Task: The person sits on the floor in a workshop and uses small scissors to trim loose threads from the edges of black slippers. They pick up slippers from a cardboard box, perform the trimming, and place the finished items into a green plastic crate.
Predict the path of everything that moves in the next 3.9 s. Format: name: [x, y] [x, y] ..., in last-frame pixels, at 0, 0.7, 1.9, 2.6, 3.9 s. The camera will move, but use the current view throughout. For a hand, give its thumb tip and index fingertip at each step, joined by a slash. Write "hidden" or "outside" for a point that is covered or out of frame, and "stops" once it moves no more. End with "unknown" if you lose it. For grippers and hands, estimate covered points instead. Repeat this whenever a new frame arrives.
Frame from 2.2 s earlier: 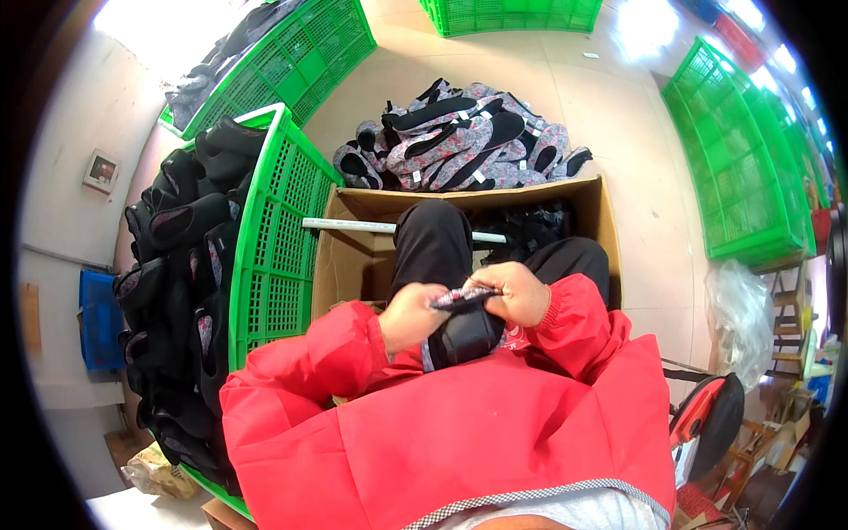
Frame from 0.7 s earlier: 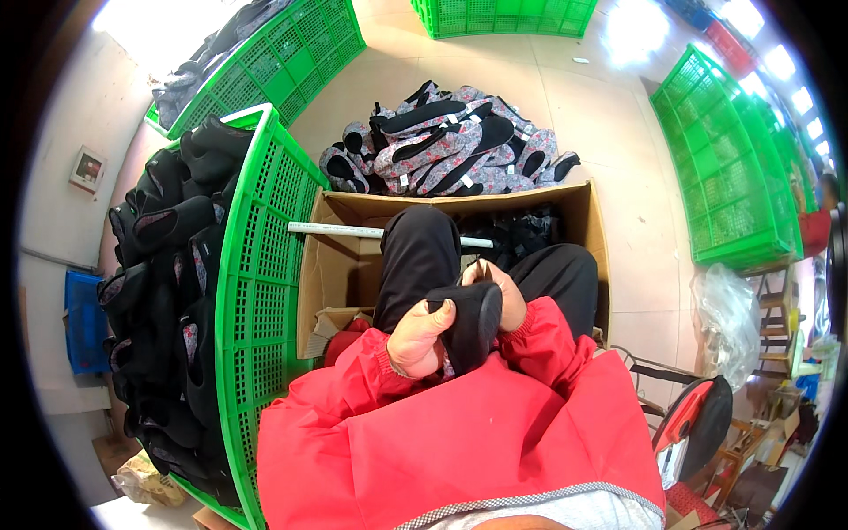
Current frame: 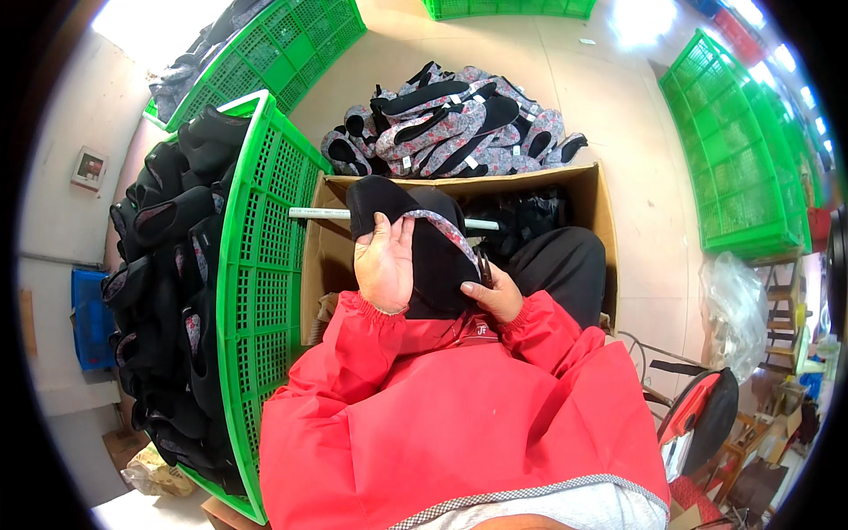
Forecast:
black slipper with floral lining: [417, 242] [419, 242] [400, 236] [406, 235] [437, 219]
small thread scissors: [484, 272] [494, 260] [488, 281] [494, 258] [509, 268]
left hand: [377, 220]/[389, 213] [431, 288]/[430, 278] [483, 245]/[479, 244] [484, 233]/[479, 237] [529, 190]/[529, 182]
right hand: [466, 282]/[458, 261] [478, 267]/[473, 274] [491, 256]/[471, 274] [493, 273]/[485, 252] [484, 276]/[487, 261]

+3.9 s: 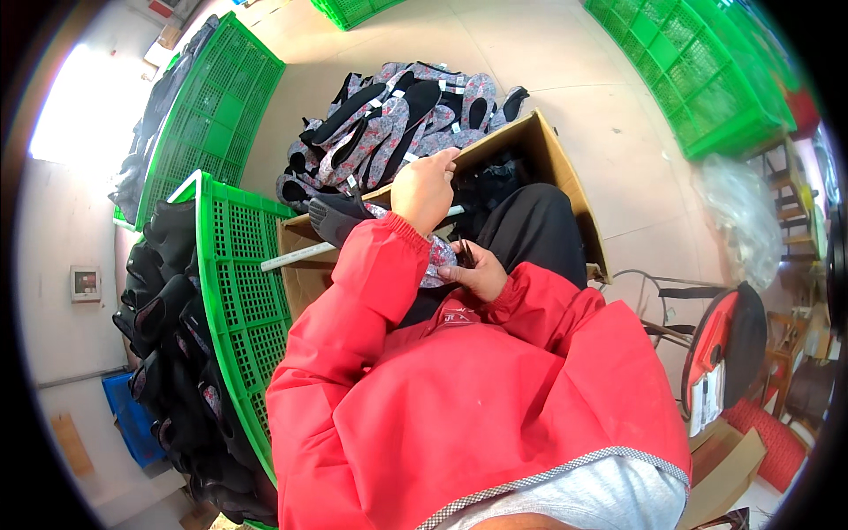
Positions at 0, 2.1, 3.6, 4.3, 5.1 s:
black slipper with floral lining: [378, 232] [385, 241] [416, 266] [401, 275] [383, 256]
small thread scissors: [465, 254] [456, 254] [438, 275] [411, 243] [385, 213]
right hand: [442, 271]/[442, 255] [448, 265]/[447, 244] [434, 306]/[432, 288] [393, 274]/[406, 263] [365, 234]/[370, 235]

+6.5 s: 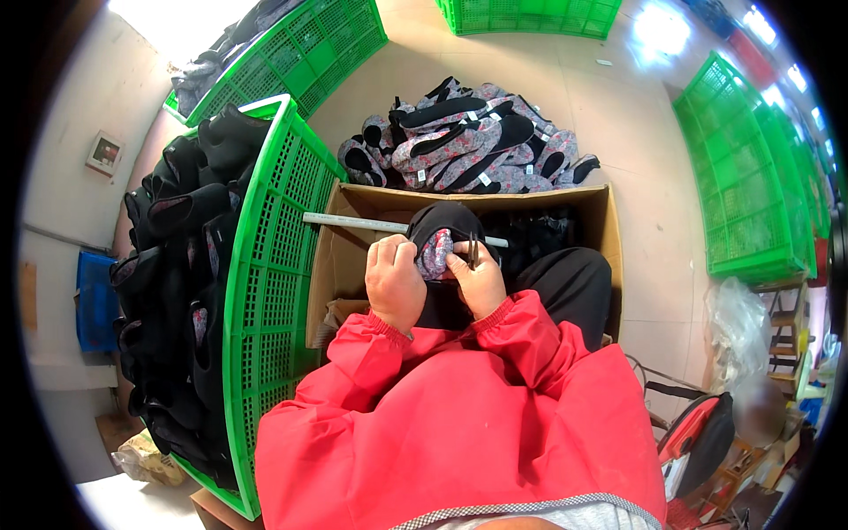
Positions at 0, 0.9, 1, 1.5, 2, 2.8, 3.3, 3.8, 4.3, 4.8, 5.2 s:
black slipper with floral lining: [440, 254] [445, 260] [444, 259] [436, 252] [442, 265] [438, 301] [426, 299] [438, 293] [442, 285] [451, 286] [174, 318]
small thread scissors: [473, 253] [474, 252] [473, 255] [447, 251] [470, 262] [491, 287] [498, 318] [542, 295] [538, 283] [536, 275] [534, 271]
left hand: [409, 262]/[415, 251] [435, 274]/[440, 252] [432, 264]/[436, 245] [411, 222]/[409, 218] [417, 251]/[424, 234] [399, 252]/[395, 223] [378, 243]/[375, 232] [379, 240]/[367, 225] [408, 283]/[388, 250] [386, 304]/[380, 272] [162, 395]/[147, 384]
right hand: [450, 254]/[451, 250] [468, 263]/[482, 253] [465, 265]/[480, 258] [442, 264]/[452, 256] [455, 277]/[467, 275] [482, 302]/[490, 291] [489, 327]/[478, 313] [522, 287]/[516, 279] [519, 260]/[496, 270] [548, 249]/[533, 251] [539, 250]/[529, 248]

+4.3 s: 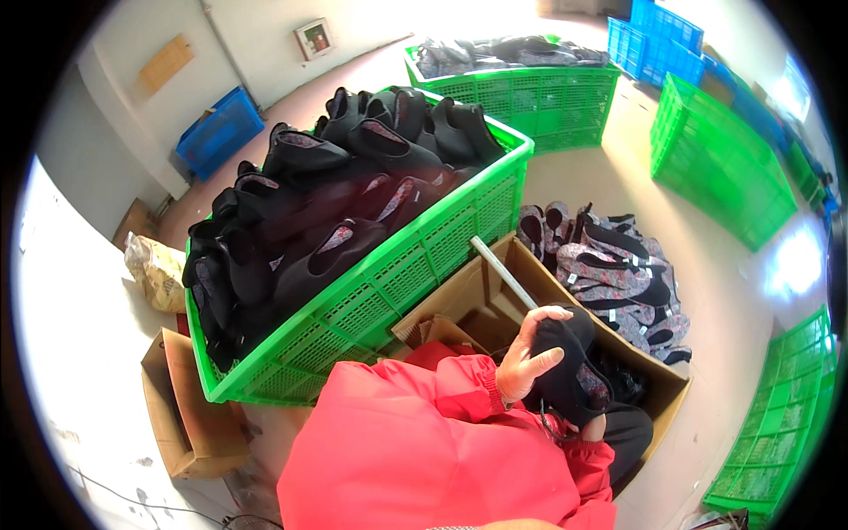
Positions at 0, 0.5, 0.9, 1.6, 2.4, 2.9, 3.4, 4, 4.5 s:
black slipper with floral lining: [564, 368] [556, 373] [319, 214] [303, 249] stops
small thread scissors: [605, 414] [601, 409] [598, 406] [595, 406] [595, 413] [596, 415] [589, 407] [599, 406] [621, 425]
black slipper with floral lining: [246, 261] [246, 261] [246, 261] [246, 261] [234, 247] [235, 243] [211, 244] [318, 287] [594, 398]
left hand: [560, 351]/[560, 319] [515, 353]/[529, 328] [256, 254]/[251, 234] [338, 265]/[326, 233] [237, 225]/[236, 218] [224, 217]/[222, 218] [189, 214]/[189, 213] [260, 242]/[267, 246] [595, 372]/[592, 371]
right hand: [609, 389]/[588, 384] [624, 396]/[612, 390] [613, 393]/[607, 387] [606, 393]/[601, 389] [603, 399]/[602, 393] [601, 402]/[601, 394] [596, 398]/[596, 391] [596, 399]/[595, 390] [619, 418]/[613, 400]

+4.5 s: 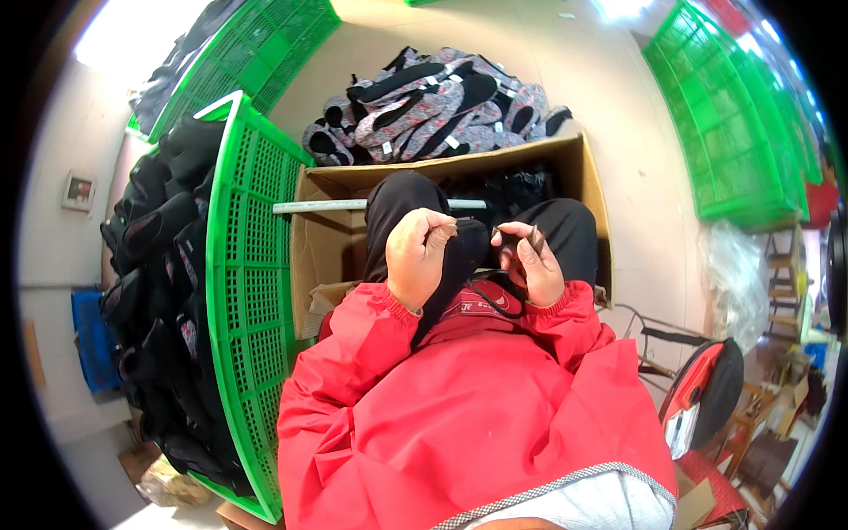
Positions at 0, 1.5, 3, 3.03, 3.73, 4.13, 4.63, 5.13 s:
small thread scissors: [535, 244] [476, 250] [492, 250] [492, 248] [499, 230] [508, 227] [515, 231] [514, 232]
black slipper with floral lining: [450, 269] [449, 267] [430, 289] [431, 286] [344, 306] [131, 396] [177, 410] [167, 377]
left hand: [451, 225]/[448, 226] [461, 221]/[461, 221] [411, 285]/[405, 262] [414, 294]/[406, 267] [341, 332]/[329, 315] [149, 429]/[161, 430] [193, 432]/[197, 450] [193, 350]/[180, 349]
right hand: [524, 241]/[504, 228] [473, 258]/[476, 249] [471, 260]/[481, 235] [471, 261]/[481, 234] [491, 235]/[486, 205] [500, 228]/[497, 222] [500, 236]/[496, 229] [502, 241]/[497, 235]

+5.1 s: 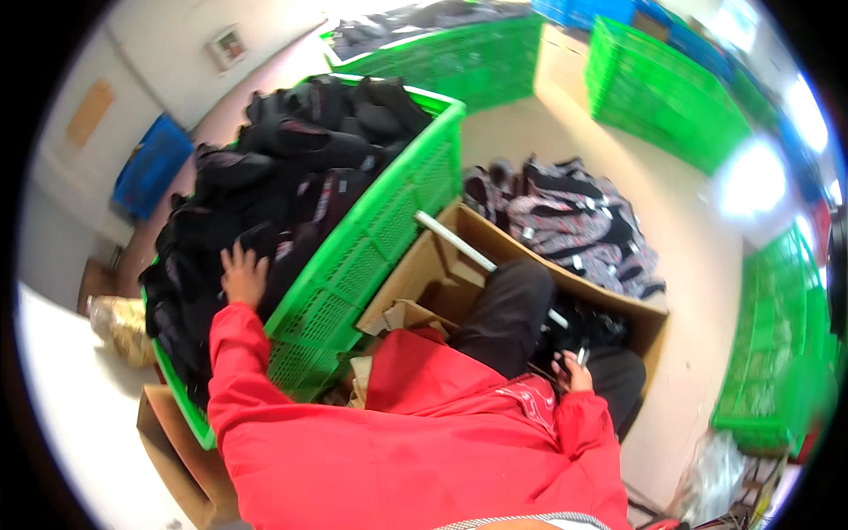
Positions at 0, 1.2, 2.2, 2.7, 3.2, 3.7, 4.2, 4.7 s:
small thread scissors: [582, 359] [567, 360] [585, 359] [586, 354] [598, 354] [618, 361] [578, 369] [560, 364]
inside-out floral slipper: [553, 216] [553, 216] [571, 264] [535, 337] [530, 347] [535, 348] stops
left hand: [263, 259]/[250, 248] [513, 247]/[522, 226] [539, 273]/[542, 266] [502, 362]/[509, 356] [501, 376]/[506, 371] [503, 376]/[516, 363] [542, 366]/[545, 348] [556, 342]/[554, 338]
right hand: [569, 360]/[567, 353] [555, 360]/[555, 354] [572, 353]/[573, 347] [572, 350]/[573, 344] [580, 354]/[578, 356] [603, 353]/[602, 355] [571, 368]/[562, 361] [565, 371]/[555, 360]

